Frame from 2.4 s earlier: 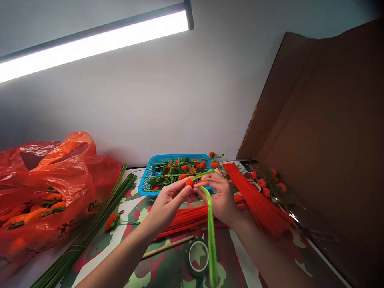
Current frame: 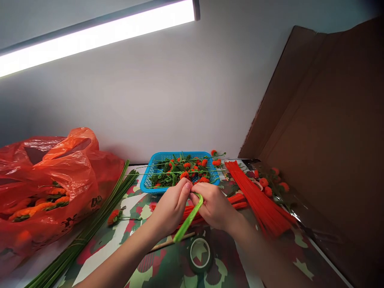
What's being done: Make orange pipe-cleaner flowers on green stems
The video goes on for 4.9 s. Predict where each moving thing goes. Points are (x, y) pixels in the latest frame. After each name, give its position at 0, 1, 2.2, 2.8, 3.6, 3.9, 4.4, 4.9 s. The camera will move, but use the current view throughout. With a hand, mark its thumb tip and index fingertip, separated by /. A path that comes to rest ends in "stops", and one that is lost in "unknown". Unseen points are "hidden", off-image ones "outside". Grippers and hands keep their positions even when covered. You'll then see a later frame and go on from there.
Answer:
orange pipe-cleaner flower with green stem: (198, 200) (191, 187) (193, 185) (195, 189) (191, 182) (193, 181) (196, 185) (194, 179)
left hand: (192, 183)/(190, 197) (193, 194)/(195, 183) (199, 191)/(195, 184) (197, 196)/(201, 188) (194, 187)/(190, 184) (195, 186)/(189, 183) (196, 192)/(193, 188) (196, 184)/(193, 181)
right hand: (192, 194)/(192, 204) (195, 191)/(194, 199) (195, 189)/(197, 198) (196, 187)/(198, 199) (208, 173)/(213, 174) (197, 187)/(201, 180) (200, 188)/(199, 184) (197, 181)/(196, 179)

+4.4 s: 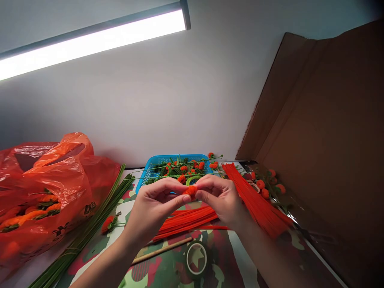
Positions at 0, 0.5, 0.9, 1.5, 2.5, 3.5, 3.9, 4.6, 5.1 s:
left hand: (191, 197)/(188, 193) (191, 189)/(189, 185) (190, 192)/(189, 188) (190, 192)/(188, 182) (191, 189)/(192, 192) (195, 194)/(196, 199) (189, 186)/(185, 191) (187, 187)/(187, 192) (192, 193)/(190, 199)
right hand: (195, 193)/(194, 190) (192, 186)/(191, 184) (191, 190)/(191, 185) (198, 187)/(196, 184) (194, 196)/(190, 200) (190, 189)/(195, 187) (185, 193)/(187, 195) (194, 184)/(195, 192) (188, 194)/(191, 207)

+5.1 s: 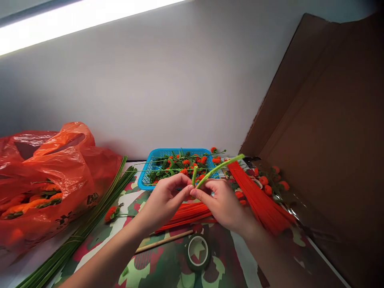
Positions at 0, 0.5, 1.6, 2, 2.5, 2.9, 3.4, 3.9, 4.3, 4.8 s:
orange pipe-cleaner flower with green stem: (196, 186) (192, 181) (192, 179) (189, 179) (187, 174) (187, 175) (187, 175) (187, 175) (189, 178) (192, 180)
left hand: (194, 187)/(193, 193) (192, 181)/(190, 185) (191, 181)/(187, 186) (184, 187)/(184, 189) (185, 178)/(182, 183) (187, 180)/(184, 184) (187, 179)/(183, 183) (187, 179)/(184, 180) (184, 186)/(184, 189) (191, 177)/(189, 180)
right hand: (191, 189)/(194, 202) (194, 186)/(194, 180) (203, 189)/(196, 192) (193, 185)/(201, 183) (195, 183)/(198, 179) (194, 184)/(190, 184) (195, 187)/(188, 185) (195, 184)/(189, 185) (190, 184)/(188, 187) (200, 174)/(196, 173)

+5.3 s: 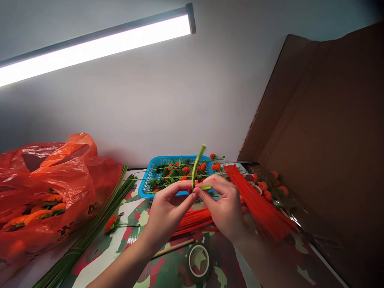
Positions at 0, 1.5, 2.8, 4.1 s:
left hand: (198, 195)/(198, 190) (193, 190)/(203, 188) (195, 191)/(191, 202) (191, 187)/(194, 190)
right hand: (197, 188)/(195, 192) (204, 198)/(205, 199) (191, 206)/(196, 200) (206, 200)/(196, 205)

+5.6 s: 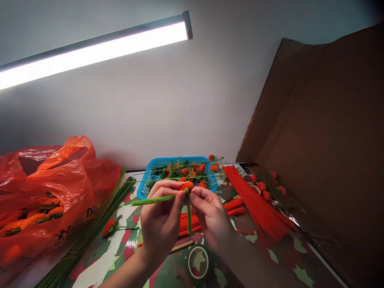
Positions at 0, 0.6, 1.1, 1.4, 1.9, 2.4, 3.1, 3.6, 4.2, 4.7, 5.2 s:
orange pipe-cleaner flower with green stem: (187, 187) (190, 190) (193, 183) (191, 188) (193, 190) (190, 201) (190, 197) (194, 191) (191, 188) stops
left hand: (183, 191)/(186, 201) (189, 190)/(190, 186) (193, 191)/(190, 192) (186, 199)/(189, 201) (193, 193)/(191, 190) (193, 197)/(192, 201) (194, 199)/(190, 199) (191, 190)/(189, 199) (191, 195)/(187, 202) (190, 188)/(185, 196) (190, 194)/(186, 201)
right hand: (187, 193)/(188, 203) (197, 188)/(193, 190) (202, 189)/(196, 191) (194, 189)/(194, 197) (197, 185)/(195, 188) (194, 201)/(199, 194) (200, 197)/(186, 201) (204, 194)/(194, 196) (202, 193)/(203, 194) (197, 192)/(195, 188) (198, 188)/(198, 195)

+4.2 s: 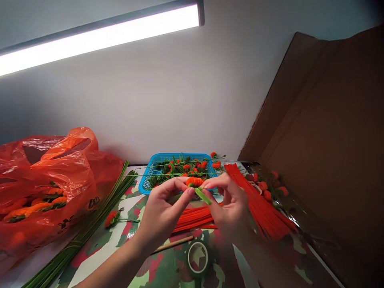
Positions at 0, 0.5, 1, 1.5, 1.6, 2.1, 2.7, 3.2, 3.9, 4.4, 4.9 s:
left hand: (194, 191)/(190, 198) (193, 184)/(187, 192) (193, 190)/(189, 197) (192, 183)/(187, 189) (193, 186)/(191, 184) (194, 186)/(191, 177) (194, 195)/(194, 182) (199, 197)/(192, 193) (194, 187)/(198, 188) (195, 189)/(199, 187) (193, 186)/(196, 193)
right hand: (205, 189)/(206, 191) (200, 189)/(198, 185) (201, 184)/(201, 191) (199, 184)/(201, 192) (200, 185)/(203, 194) (200, 192)/(197, 193) (206, 196)/(201, 196) (206, 193)/(202, 193) (196, 196)/(198, 197) (200, 195)/(199, 193) (201, 193)/(192, 195)

